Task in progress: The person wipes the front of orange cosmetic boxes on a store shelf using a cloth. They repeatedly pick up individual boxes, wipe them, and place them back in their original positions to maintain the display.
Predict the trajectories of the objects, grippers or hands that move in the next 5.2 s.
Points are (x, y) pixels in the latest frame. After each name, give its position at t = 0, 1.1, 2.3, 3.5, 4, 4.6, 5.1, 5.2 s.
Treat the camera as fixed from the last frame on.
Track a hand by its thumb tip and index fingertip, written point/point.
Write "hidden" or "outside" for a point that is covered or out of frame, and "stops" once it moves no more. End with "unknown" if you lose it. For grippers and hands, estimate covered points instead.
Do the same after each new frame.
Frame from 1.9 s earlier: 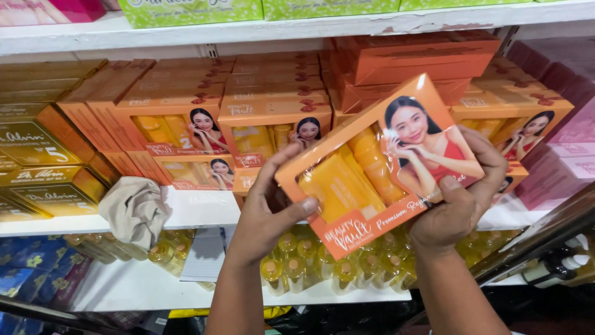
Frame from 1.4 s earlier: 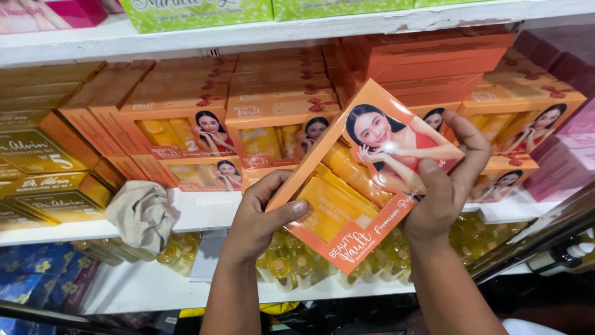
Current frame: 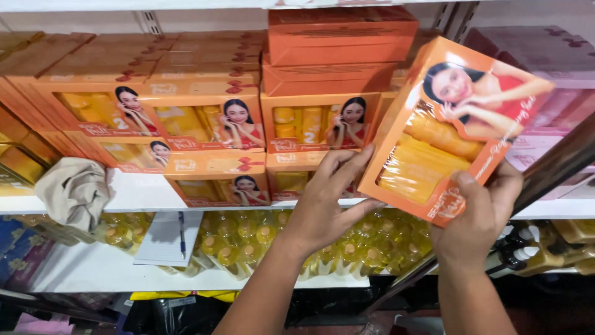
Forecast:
orange Beauty Vault box: (456, 130) (478, 85) (434, 61) hidden hidden hidden hidden hidden
orange Beauty Vault box: (100, 110) (100, 110) (100, 110) (100, 110) (100, 110) (67, 117) (35, 121) (31, 118)
left hand: (378, 207)/(370, 145) (469, 116)/(428, 97) (360, 143)/(350, 107) (46, 142)/(5, 93) (68, 127)/(28, 77) (31, 128)/outside outside outside/(1, 129)
right hand: (467, 181)/(487, 157) (514, 107)/(541, 65) (373, 149)/(388, 103) (62, 157)/(38, 107) (66, 125)/(63, 81) (42, 123)/(24, 80) outside outside

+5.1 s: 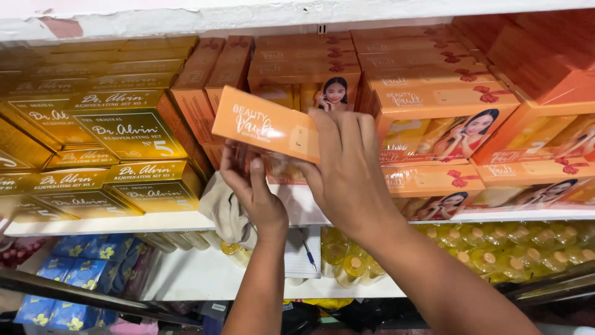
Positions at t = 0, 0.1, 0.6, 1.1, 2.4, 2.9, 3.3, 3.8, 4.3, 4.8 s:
orange Beauty Vault box: (279, 135) (278, 132) (362, 157) (426, 104) (462, 55) (460, 47) (451, 46) (459, 51) stops
orange Beauty Vault box: (305, 88) (305, 88) (305, 88) (305, 88) (305, 88) (305, 88) (305, 88) (305, 88) (282, 89) (267, 109)
left hand: (257, 161)/(231, 143) (257, 165)/(242, 145) (324, 170)/(324, 157) (408, 113)/(396, 98) (473, 118)/(468, 66) (465, 89)/(453, 47) (432, 88)/(413, 50) (289, 126)/(272, 87) (278, 121)/(262, 79) (271, 128)/(226, 95)
right hand: (302, 165)/(314, 110) (303, 171)/(324, 116) (416, 179)/(425, 139) (487, 185)/(519, 116) (498, 121)/(514, 84) (478, 90)/(495, 62) (461, 85)/(477, 59) (327, 139)/(334, 92) (314, 112)/(319, 69) (309, 120)/(309, 75)

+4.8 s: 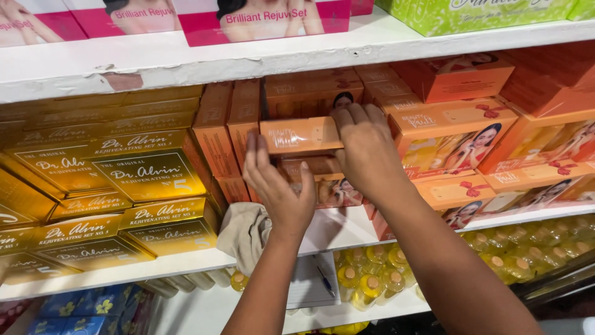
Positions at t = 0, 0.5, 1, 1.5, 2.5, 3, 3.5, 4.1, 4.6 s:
orange Beauty Vault box: (456, 76) (456, 76) (456, 76) (456, 76) (456, 76) (449, 77) (444, 78) (470, 78) (470, 78)
orange Beauty Vault box: (307, 147) (323, 147) (392, 122) (487, 96) (499, 63) (479, 48) (464, 53) (472, 56) (472, 56)
orange Beauty Vault box: (312, 98) (312, 98) (312, 98) (312, 98) (312, 98) (312, 98) (312, 98) (312, 98) (310, 119)
left hand: (302, 164)/(259, 137) (317, 181)/(300, 168) (400, 169)/(356, 130) (509, 155)/(453, 92) (528, 135)/(528, 90) (503, 110)/(492, 72) (504, 94)/(493, 56) (357, 121)/(337, 81) (335, 156)/(319, 114)
right hand: (339, 153)/(337, 111) (358, 154)/(378, 134) (468, 167)/(463, 110) outside/(570, 89) (526, 132)/(565, 83) (510, 107)/(529, 69) (498, 102)/(517, 66) (394, 147)/(396, 102) (340, 132)/(340, 91)

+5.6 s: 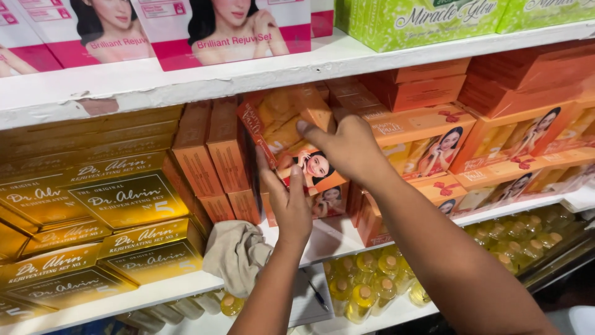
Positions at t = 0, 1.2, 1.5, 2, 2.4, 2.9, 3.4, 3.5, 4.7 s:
orange Beauty Vault box: (293, 140) (378, 120) (378, 114) (369, 117) (380, 129) (427, 148) (451, 159) (451, 161) (442, 164)
left hand: (297, 169)/(263, 148) (388, 160)/(348, 141) (387, 146)/(358, 131) (379, 152)/(343, 128) (353, 158)/(324, 143) (399, 176)/(360, 150) (437, 195)/(402, 175) (438, 197)/(404, 178) (461, 189)/(406, 143)
right hand: (303, 128)/(325, 129) (437, 120)/(435, 96) (416, 116)/(445, 69) (427, 108)/(431, 82) (464, 105)/(457, 88) (534, 138)/(525, 90) (547, 144)/(545, 101) (544, 144)/(544, 104) (492, 170)/(541, 129)

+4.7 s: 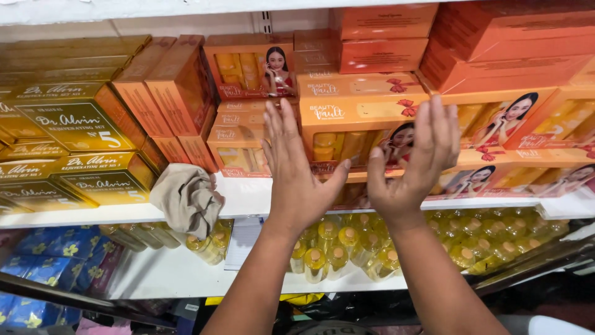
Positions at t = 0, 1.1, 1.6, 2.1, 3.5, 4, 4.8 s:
orange Beauty Vault box: (253, 68) (253, 68) (253, 68) (253, 68) (206, 72) (207, 110) (309, 125)
left hand: (346, 162)/(279, 102) (229, 137)/(198, 97) (235, 110)/(206, 72) (229, 84)/(221, 39) (198, 103)/(207, 94) (185, 129)/(199, 118) (289, 220)/(239, 129)
right hand: (381, 147)/(427, 107) (233, 138)/(227, 97) (247, 111)/(255, 65) (253, 86)/(259, 51) (195, 83)/(229, 73) (184, 166)/(222, 98) (352, 190)/(369, 116)

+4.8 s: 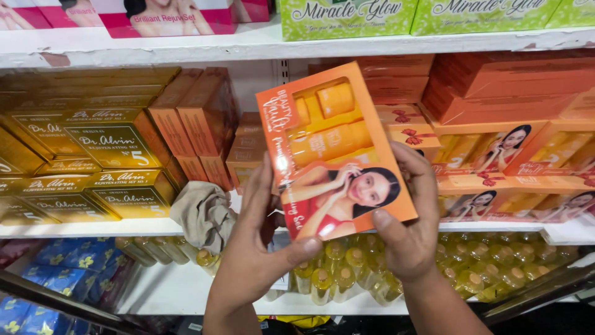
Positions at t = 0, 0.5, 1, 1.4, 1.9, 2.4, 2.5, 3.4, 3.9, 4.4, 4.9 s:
orange Beauty Vault box: (335, 154) (363, 154) (401, 147) (539, 164) outside outside outside outside outside outside outside
left hand: (316, 241)/(270, 154) (341, 250)/(296, 148) (388, 245)/(348, 144) (538, 266)/(505, 161) outside outside outside outside outside outside outside
right hand: (375, 216)/(389, 146) (416, 207)/(424, 151) (464, 204)/(464, 150) outside outside outside outside outside outside outside outside

